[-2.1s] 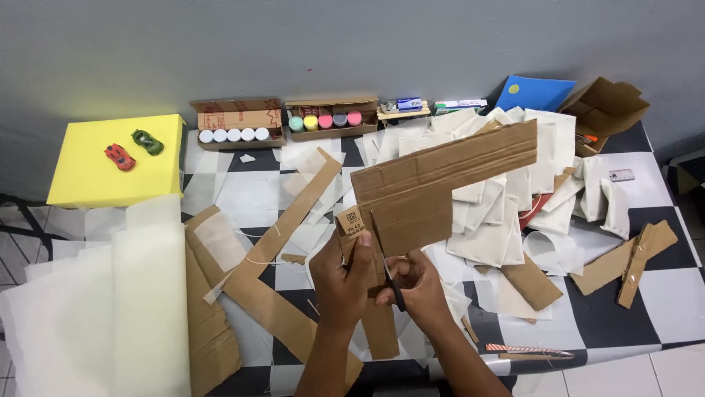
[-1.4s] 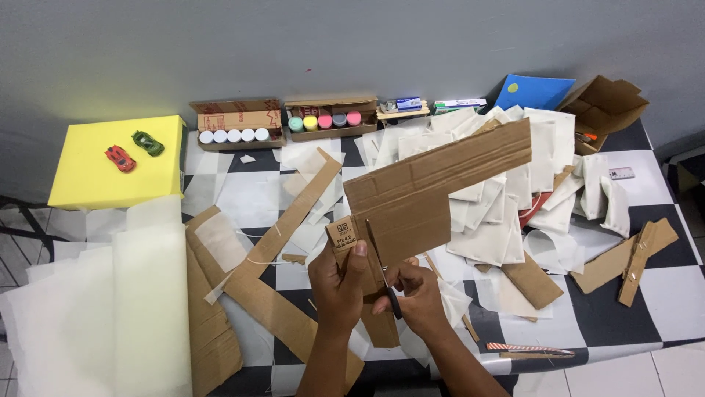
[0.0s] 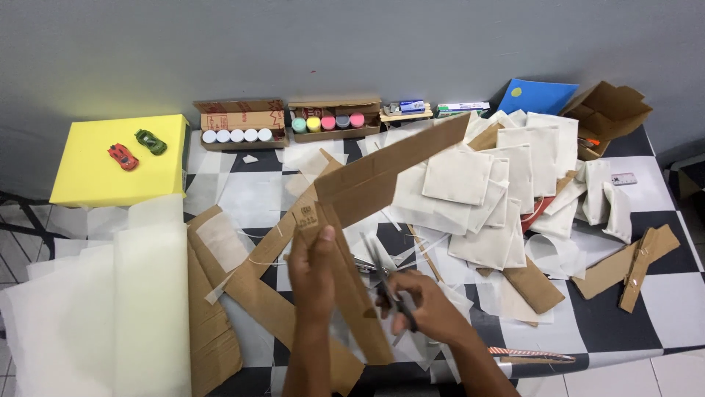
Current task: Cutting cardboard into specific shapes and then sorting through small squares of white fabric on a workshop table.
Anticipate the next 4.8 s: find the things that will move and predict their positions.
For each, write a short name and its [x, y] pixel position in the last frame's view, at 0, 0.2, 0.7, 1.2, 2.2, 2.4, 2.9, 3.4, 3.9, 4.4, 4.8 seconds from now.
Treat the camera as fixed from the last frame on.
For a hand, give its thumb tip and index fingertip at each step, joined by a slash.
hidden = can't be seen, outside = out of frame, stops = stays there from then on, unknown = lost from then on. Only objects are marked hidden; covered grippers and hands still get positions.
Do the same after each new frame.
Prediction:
black-handled scissors: [388, 287] [446, 255] [443, 215] [467, 205] [403, 294] [402, 291] [400, 282] [398, 283] stops
L-shaped cardboard sheet: [347, 204] [340, 198] [379, 251] [424, 195] [371, 200] [370, 201] [381, 203] [378, 204] [375, 204] stops
left hand: [327, 231]/[333, 233] [310, 221]/[321, 214] [351, 257]/[361, 261] [360, 252]/[340, 237] [357, 233]/[347, 226] [357, 234]/[351, 229] [367, 241]/[356, 228] [363, 243]/[353, 230] [362, 243]/[354, 232] [359, 242]/[357, 240] [360, 241]/[358, 242]
right hand: [385, 328]/[384, 308] [441, 301]/[424, 273] [420, 247]/[429, 227] [436, 218]/[442, 214] [404, 317]/[402, 322] [401, 310]/[401, 319] [401, 301]/[391, 303] [398, 304]/[387, 305] [383, 306]/[391, 307] [383, 303]/[400, 307] [381, 304]/[400, 309]

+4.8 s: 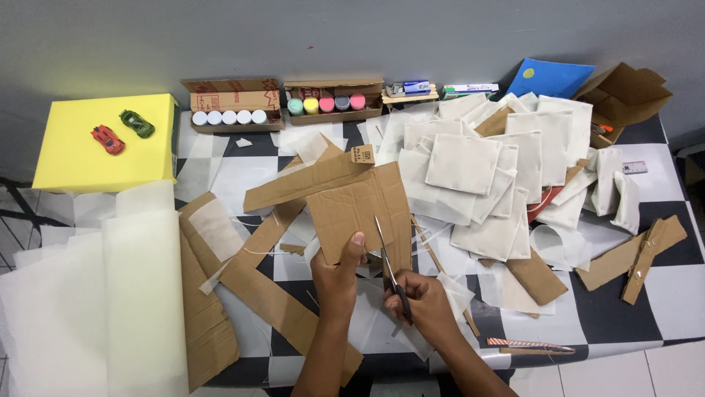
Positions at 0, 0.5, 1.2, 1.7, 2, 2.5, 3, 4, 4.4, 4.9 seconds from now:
black-handled scissors: [392, 278] [391, 273] [394, 268] [392, 267] [392, 266] [391, 261] [389, 248] [410, 222] [402, 218] [503, 196]
L-shaped cardboard sheet: [372, 193] [376, 196] [380, 198] [380, 198] [381, 198] [388, 193] [384, 184] [384, 184] [384, 184] [426, 166]
small cardboard square: hidden hidden hidden hidden hidden hidden [340, 235] [344, 242] [339, 246] [321, 247]
left hand: [359, 235]/[356, 236] [359, 237]/[358, 243] [364, 240]/[364, 246] [365, 243]/[363, 245] [365, 247]/[365, 251] [365, 251]/[360, 238] [354, 236]/[353, 248] [353, 255]/[355, 257] [349, 263]/[350, 270] [330, 267]/[331, 269]
right hand: [380, 299]/[399, 304] [380, 293]/[399, 300] [381, 282]/[391, 291] [380, 282]/[393, 292] [378, 283]/[397, 289] [379, 273]/[392, 282] [377, 267]/[393, 273] [402, 247]/[418, 238] [403, 235]/[412, 221] [458, 224]/[473, 205]

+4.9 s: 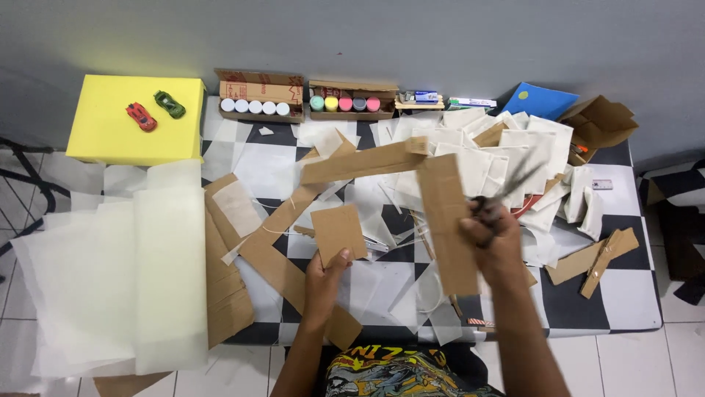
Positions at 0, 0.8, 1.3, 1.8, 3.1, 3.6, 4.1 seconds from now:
black-handled scissors: [496, 201] [511, 233] [417, 240] [411, 236] [395, 259] stops
L-shaped cardboard sheet: [435, 171] [449, 207] [400, 215] stops
small cardboard square: [338, 233] [295, 211] [266, 217] [345, 216] [356, 202] stops
left hand: [346, 250]/[344, 252] [307, 228]/[304, 232] [281, 230]/[257, 216] [345, 233]/[337, 219] [361, 222]/[345, 206] [364, 220]/[345, 205] [367, 219]/[349, 204]
right hand: [457, 221]/[470, 206] [483, 256]/[493, 243] [424, 255]/[428, 248] [414, 253]/[416, 235] [380, 278]/[381, 253] stops

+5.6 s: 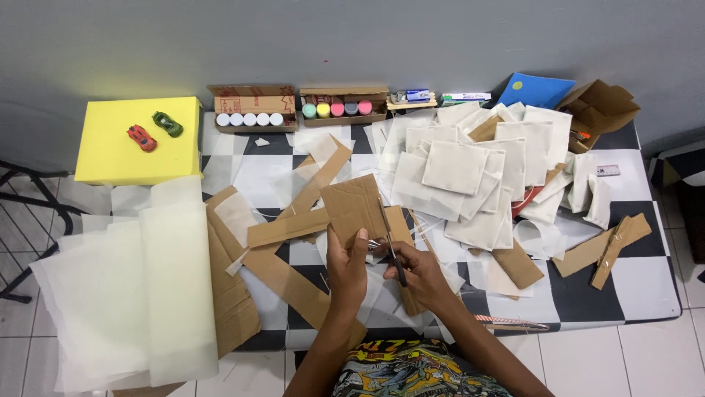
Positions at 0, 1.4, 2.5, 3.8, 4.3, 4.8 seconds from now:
black-handled scissors: [393, 251] [403, 250] [419, 221] hidden hidden [422, 258]
small cardboard square: [355, 211] [367, 222] [363, 220] [371, 239] [394, 240] [395, 240]
long white fabric strip: hidden hidden [329, 241] [329, 241] [343, 233] [320, 196]
left hand: [361, 230]/[350, 215] [373, 244]/[362, 222] [373, 239]/[363, 227] [354, 254]/[353, 247] [346, 241]/[344, 235] [310, 222]/[304, 223]
right hand: [379, 269]/[378, 249] [384, 270]/[394, 235] [388, 243]/[401, 217] [377, 247]/[383, 242] [401, 241]/[404, 235] [404, 243]/[407, 235]

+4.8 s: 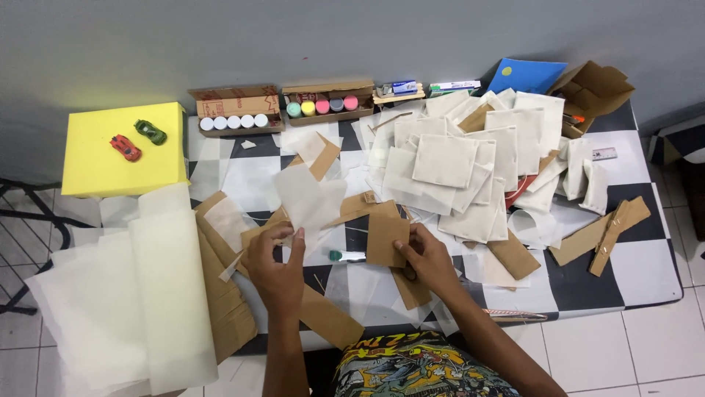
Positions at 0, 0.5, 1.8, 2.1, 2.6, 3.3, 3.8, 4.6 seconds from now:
small cardboard square: [388, 240] [391, 223] [364, 241] [363, 224] [360, 208] [453, 130] [378, 227] [355, 254]
long white fabric strip: [307, 202] [327, 216] [343, 243] [346, 235] [357, 223] [404, 194] [371, 167] [353, 186]
left hand: [299, 229]/[292, 230] [319, 229]/[316, 230] [312, 242]/[306, 225] [335, 244]/[332, 245] [358, 266]/[347, 247] [349, 261]/[351, 257] [335, 247]/[344, 243] [344, 249]/[342, 236]
right hand: [397, 244]/[400, 234] [404, 224]/[401, 214] [358, 242]/[367, 231] [362, 238]/[377, 214] [373, 220]/[380, 212] [458, 143]/[465, 124] [393, 234]/[395, 215] [372, 256]/[379, 223]

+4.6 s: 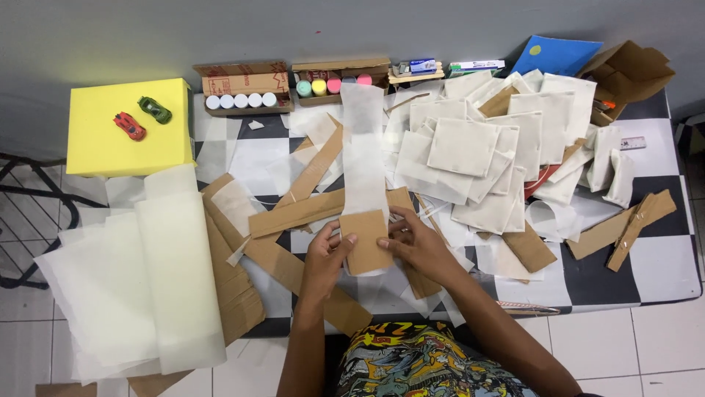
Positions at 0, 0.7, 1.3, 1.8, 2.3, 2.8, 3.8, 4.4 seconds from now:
small cardboard square: [365, 241] [363, 242] [361, 241] [373, 222] [366, 222] [365, 225] [383, 217] [371, 215]
long white fabric strip: [365, 171] [363, 173] [362, 173] [358, 168] [351, 170] [352, 169] [359, 161] [377, 173]
left hand: [353, 236]/[352, 222] [351, 234]/[345, 218] [345, 232]/[338, 214] [332, 227]/[333, 216] [328, 231]/[337, 213] [350, 231]/[338, 216] [357, 238]/[355, 224] [359, 224]/[369, 203]
right hand: [382, 244]/[390, 210] [380, 255]/[384, 213] [380, 254]/[381, 218] [386, 236]/[392, 226] [379, 245]/[373, 246] [386, 234]/[395, 204] [399, 226]/[408, 219] [394, 227]/[399, 234]

